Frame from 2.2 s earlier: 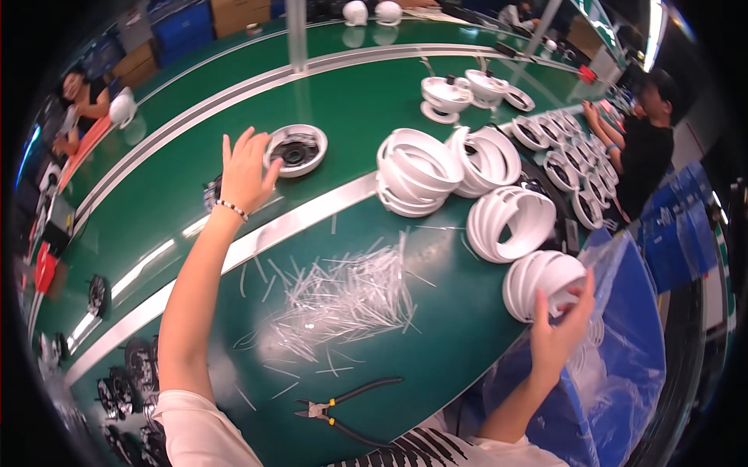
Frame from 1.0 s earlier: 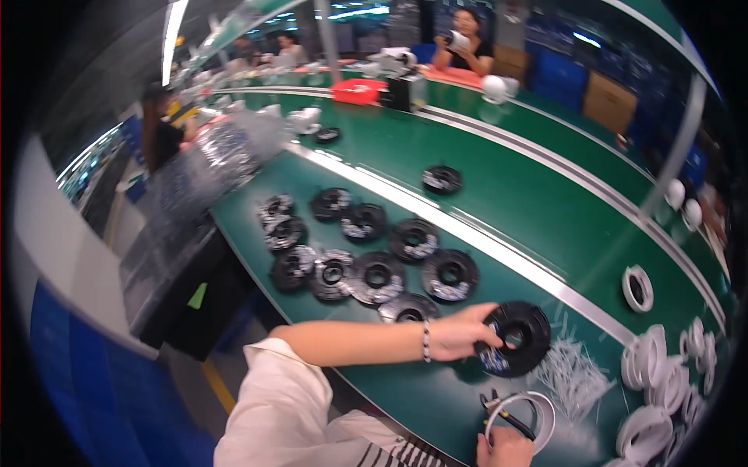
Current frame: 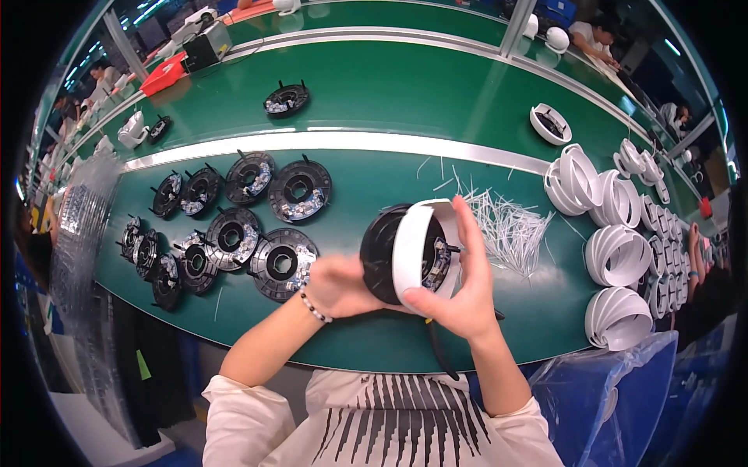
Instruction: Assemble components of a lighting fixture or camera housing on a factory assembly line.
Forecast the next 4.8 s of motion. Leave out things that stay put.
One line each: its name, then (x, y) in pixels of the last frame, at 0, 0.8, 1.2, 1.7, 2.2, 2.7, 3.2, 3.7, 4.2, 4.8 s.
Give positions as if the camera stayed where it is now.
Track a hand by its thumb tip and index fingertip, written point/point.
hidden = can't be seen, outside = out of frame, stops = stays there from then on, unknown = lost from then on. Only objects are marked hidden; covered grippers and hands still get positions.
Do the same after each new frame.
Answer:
black disc with circuit board: (400, 255) (384, 256) (380, 256) (379, 259) (415, 258) (459, 256) (505, 133) (548, 116) stops
white plastic ring housing: (427, 253) (405, 257) (381, 258) (378, 258) (418, 259) (463, 256) (509, 138) (549, 116) stops
black disc with circuit board: (286, 100) (286, 100) (286, 100) (286, 100) (286, 100) (286, 100) (286, 100) (286, 100) (404, 100) (407, 152)
white plastic ring housing: hidden hidden hidden hidden hidden hidden (602, 170) (600, 177) (441, 303) (457, 269)
left hand: (354, 265)/(414, 240) (350, 232)/(395, 229) (328, 219)/(406, 222) (354, 240)/(398, 228) (364, 194)/(407, 200) (399, 209)/(435, 236) (444, 116)/(452, 133) (447, 77)/(430, 74) (416, 100)/(411, 92) (400, 165)/(391, 139)
right hand: (400, 296)/(467, 200) (389, 323)/(461, 206) (367, 315)/(433, 210) (362, 308)/(426, 214) (396, 290)/(426, 215) (461, 273)/(468, 244) (565, 185)/(584, 167) (591, 193)/(594, 192) (429, 337)/(436, 330) (434, 320)/(479, 229)

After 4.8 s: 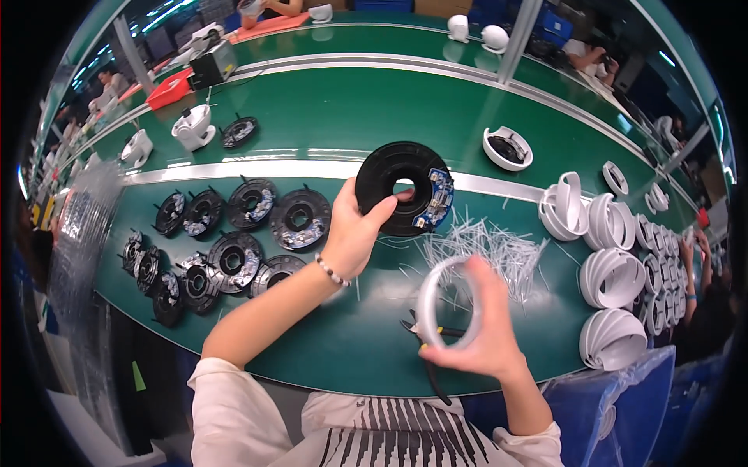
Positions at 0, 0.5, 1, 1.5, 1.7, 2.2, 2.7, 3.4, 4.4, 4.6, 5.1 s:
black disc with circuit board: (404, 189) (436, 245) (425, 254) (429, 256) (429, 251) (431, 252) (419, 148) (466, 132) stops
white plastic ring housing: (450, 304) (448, 245) (433, 256) (429, 258) (431, 250) (432, 250) (420, 146) (464, 134) stops
black disc with circuit board: (240, 132) (240, 132) (240, 132) (240, 132) (240, 132) (240, 132) (240, 132) (292, 130) (381, 207) (393, 214) (441, 244)
white plastic ring housing: hidden hidden hidden hidden hidden (577, 204) (576, 212) hidden (433, 317) (433, 313) (495, 256)
left hand: (397, 199)/(390, 174) (403, 236)/(442, 224) (402, 220)/(436, 222) (389, 209)/(444, 228) (417, 246)/(441, 231) (411, 220)/(439, 219) (409, 123)/(423, 129) (341, 120)/(331, 112) (389, 161)/(387, 157) (388, 163)/(389, 159) (432, 199)/(433, 197)
right hand: (429, 349)/(473, 262) (435, 292)/(488, 207) (406, 303)/(475, 216) (405, 302)/(469, 213) (399, 287)/(475, 213) (402, 287)/(464, 224) (581, 214)/(601, 204) (536, 239)/(540, 231) (416, 360)/(452, 265) (419, 359)/(451, 260) (451, 296)/(528, 226)

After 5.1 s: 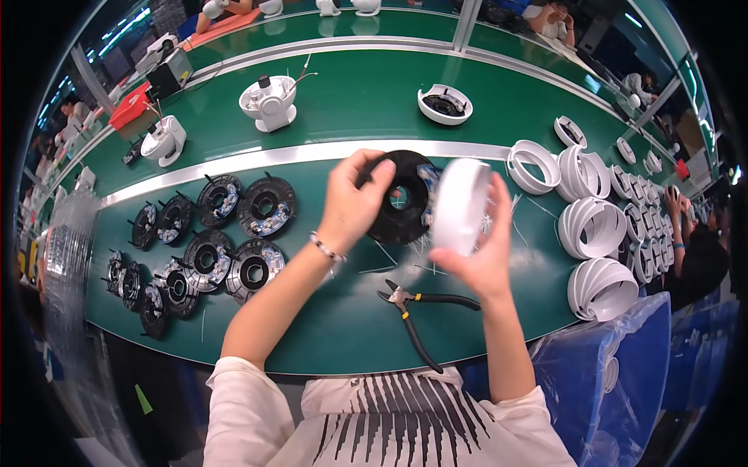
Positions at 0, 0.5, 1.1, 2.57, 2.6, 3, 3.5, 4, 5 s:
black disc with circuit board: (400, 196) (414, 204) (424, 219) (478, 205) (477, 205) (432, 187) (411, 193) (342, 107) (418, 85)
white plastic ring housing: (462, 208) (424, 207) (425, 228) (459, 199) (459, 199) (428, 183) (410, 199) (340, 112) (419, 85)
black and yellow cutting pliers: (413, 306) (413, 306) (413, 306) (413, 306) (413, 306) (413, 306) (413, 306) (413, 306) (477, 90)
left hand: (393, 164)/(394, 162) (386, 165)/(434, 182) (390, 172)/(438, 190) (368, 133)/(465, 150) (366, 132)/(467, 149) (394, 142)/(425, 151) (371, 167)/(391, 192) (320, 100)/(324, 109) (445, 80)/(432, 73)
right hand: (424, 256)/(495, 180) (393, 254)/(464, 178) (395, 279)/(463, 190) (424, 251)/(493, 162) (432, 252)/(491, 160) (418, 235)/(467, 153) (447, 261)/(479, 181) (432, 361)/(435, 295) (490, 115)/(498, 94)

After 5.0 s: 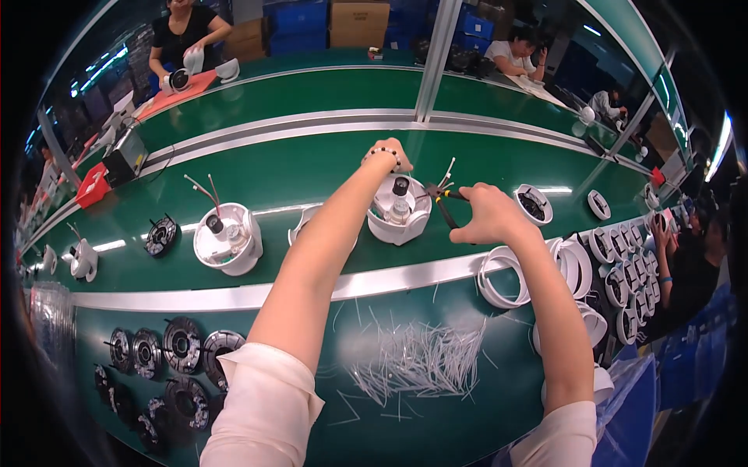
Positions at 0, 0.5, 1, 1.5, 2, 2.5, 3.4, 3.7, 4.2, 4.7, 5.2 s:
black and yellow cutting pliers: (444, 196) (451, 195) (485, 193) (346, 149) (336, 155) (330, 191) (404, 101) (386, 90) (337, 148) (208, 177) (171, 174)
black disc with circuit board: (161, 236) (161, 236) (161, 236) (161, 236) (161, 236) (161, 236) (161, 236) (265, 216) (150, 258) (105, 330) (98, 331)
left hand: (408, 170)/(394, 158) (439, 170)/(432, 167) (465, 140)/(461, 141) (258, 204)/(260, 192) (269, 212)/(268, 212) (292, 197)/(289, 199) (249, 191)/(241, 173) (259, 209)/(245, 179) (131, 265)/(119, 252) (94, 335)/(89, 334) (122, 240)/(119, 230)
right hand: (459, 232)/(468, 197) (461, 229)/(472, 210) (501, 212)/(504, 203) (411, 172)/(370, 154) (369, 166)/(345, 142) (370, 191)/(349, 178) (436, 120)/(415, 91) (432, 108)/(395, 73) (394, 152)/(343, 116) (249, 169)/(209, 149) (187, 172)/(174, 162)

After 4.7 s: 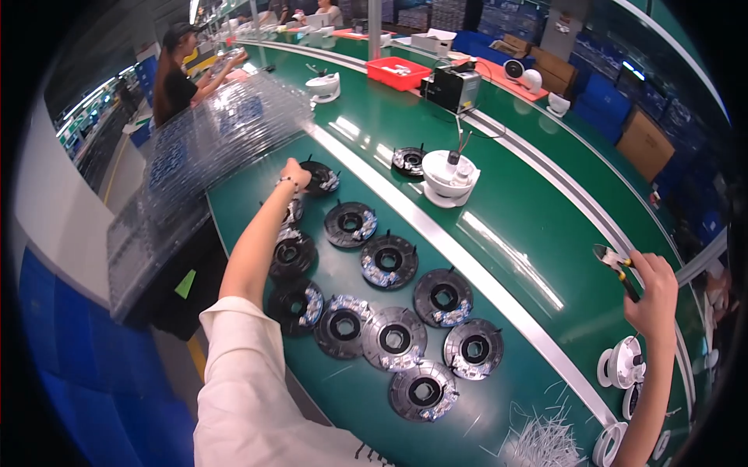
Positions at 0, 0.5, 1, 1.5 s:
black and yellow cutting pliers: (623, 269) (536, 176) (509, 179) (520, 189)
left hand: (305, 172)/(296, 164) (444, 161)/(446, 150) (474, 170)/(472, 169) (496, 177)/(495, 177)
right hand: (637, 291)/(636, 255) (552, 194)/(548, 173) (526, 193)/(518, 174) (532, 202)/(524, 185)

